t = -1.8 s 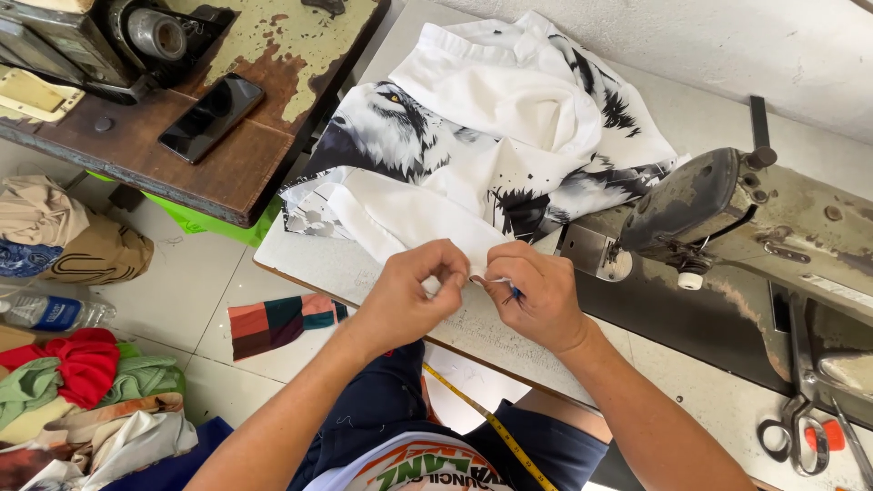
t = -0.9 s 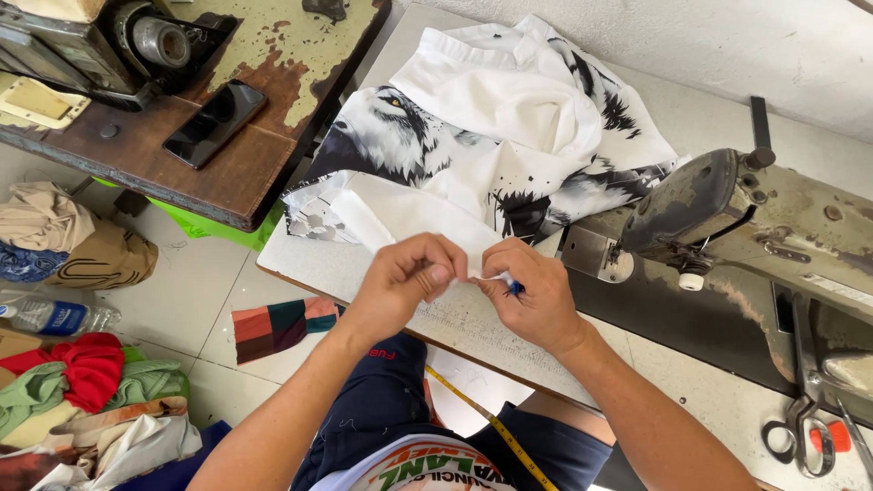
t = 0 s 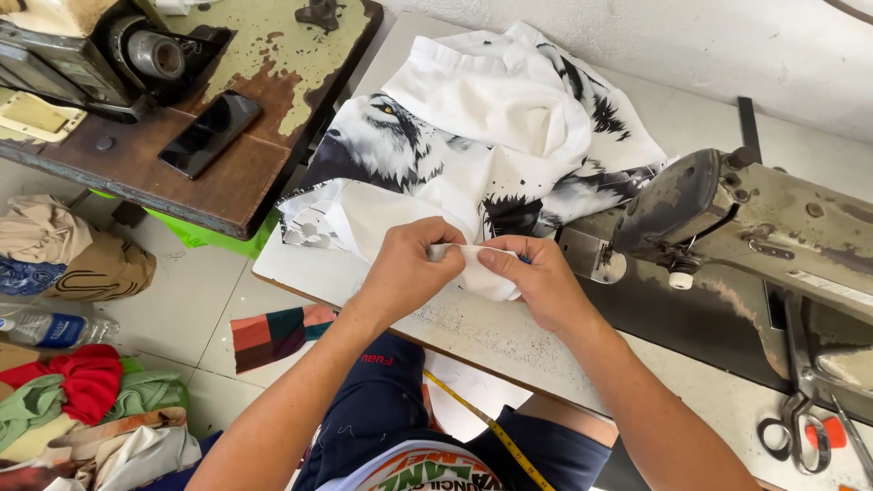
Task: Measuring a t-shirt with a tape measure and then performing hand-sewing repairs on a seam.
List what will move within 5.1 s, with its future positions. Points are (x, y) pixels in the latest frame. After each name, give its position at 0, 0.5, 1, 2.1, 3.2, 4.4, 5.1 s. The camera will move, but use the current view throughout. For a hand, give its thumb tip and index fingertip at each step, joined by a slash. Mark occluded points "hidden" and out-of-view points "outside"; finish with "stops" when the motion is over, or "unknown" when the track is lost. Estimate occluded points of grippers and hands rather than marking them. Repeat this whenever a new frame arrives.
left hand: (455, 250)/(463, 250) (463, 244)/(466, 246) (447, 252)/(447, 249) (453, 275)/(458, 273) (440, 270)/(442, 268) (427, 246)/(445, 232) (427, 236)/(435, 246)
right hand: (479, 252)/(474, 250) (482, 250)/(474, 247) (486, 248)/(477, 248) (479, 267)/(482, 277) (472, 269)/(475, 275) (471, 263)/(460, 260) (484, 255)/(475, 253)

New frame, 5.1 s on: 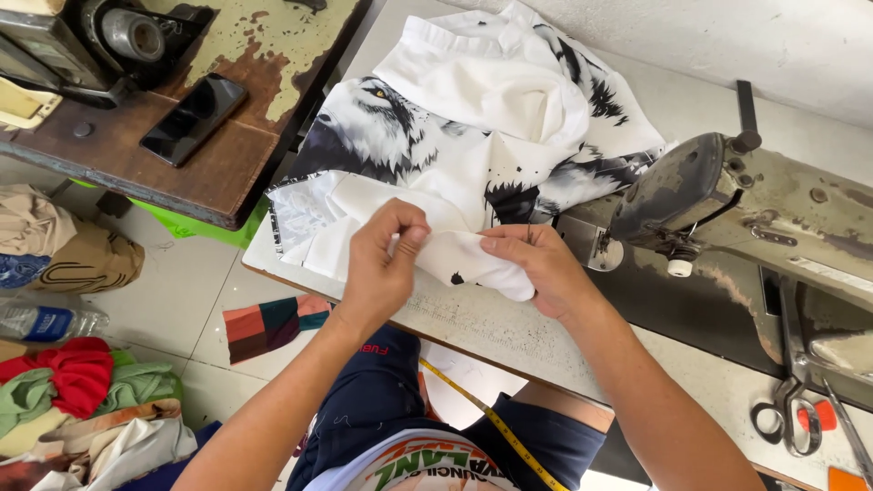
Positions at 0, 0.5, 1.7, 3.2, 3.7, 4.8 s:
white wolf-print shirt: (464, 147) (463, 150) (460, 146) (446, 152) (448, 149) (463, 155)
blue seam ripper: hidden hidden (502, 277) hidden (487, 312) hidden
left hand: (422, 227)/(430, 236) (465, 254)/(465, 252) (438, 256)/(445, 252) (435, 294)/(438, 293) (409, 280)/(413, 269) (427, 269)/(444, 260)
right hand: (480, 245)/(470, 243) (474, 245)/(465, 246) (467, 268)/(458, 262) (454, 299)/(453, 301) (458, 286)/(459, 288) (461, 265)/(453, 265)

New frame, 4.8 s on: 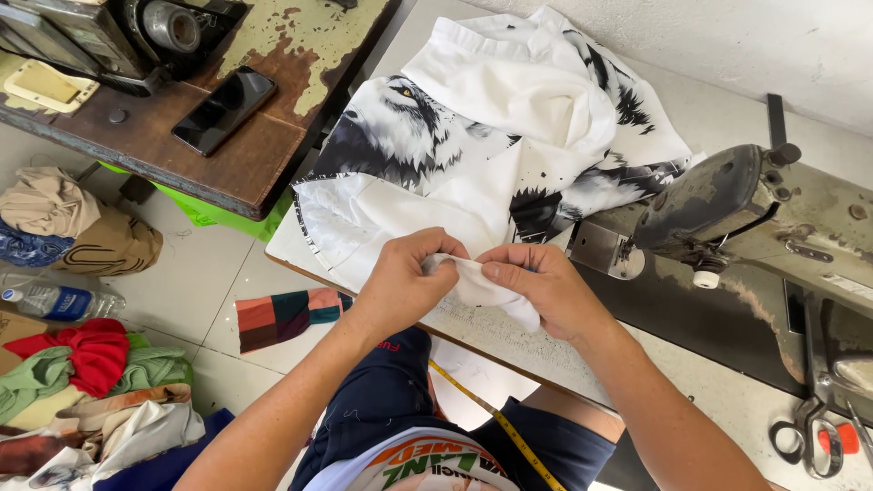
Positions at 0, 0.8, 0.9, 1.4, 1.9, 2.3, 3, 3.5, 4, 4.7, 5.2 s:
white wolf-print shirt: (491, 155) (489, 158) (484, 162) (462, 179) (421, 184) (453, 183) (442, 193) (441, 196) (474, 192) (472, 146) (488, 147)
left hand: (448, 267)/(466, 259) (438, 258)/(448, 276) (407, 238)/(417, 256) (346, 217)/(352, 225) (336, 274)/(366, 250) (431, 263)/(433, 267) (412, 280)/(421, 296) (426, 353)/(443, 347) (510, 218)/(510, 223) (398, 194)/(403, 186) (475, 225)/(471, 220)
right hand: (482, 265)/(474, 265) (481, 267)/(473, 265) (476, 275)/(468, 273) (470, 306)/(463, 305) (618, 337)/(613, 309) (525, 331)/(520, 309) (417, 303)/(413, 303) (445, 341)/(429, 336) (548, 333)/(537, 329) (473, 235)/(463, 229) (479, 235)/(469, 236)

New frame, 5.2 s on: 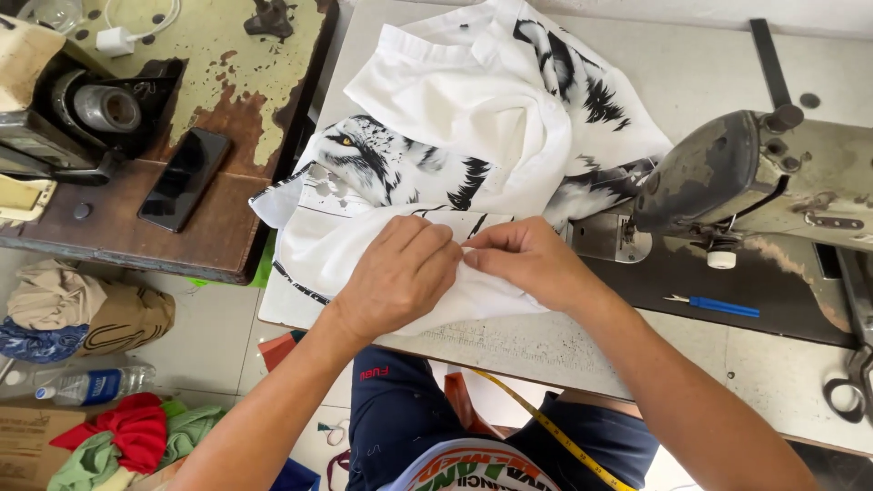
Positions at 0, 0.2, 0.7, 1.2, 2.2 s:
white wolf-print shirt: (457, 166) (461, 166) (461, 165) (458, 172) (451, 196)
left hand: (461, 255)/(456, 249) (427, 241)/(428, 243) (427, 254)/(427, 252) (461, 252)/(460, 249) (395, 216)/(395, 218)

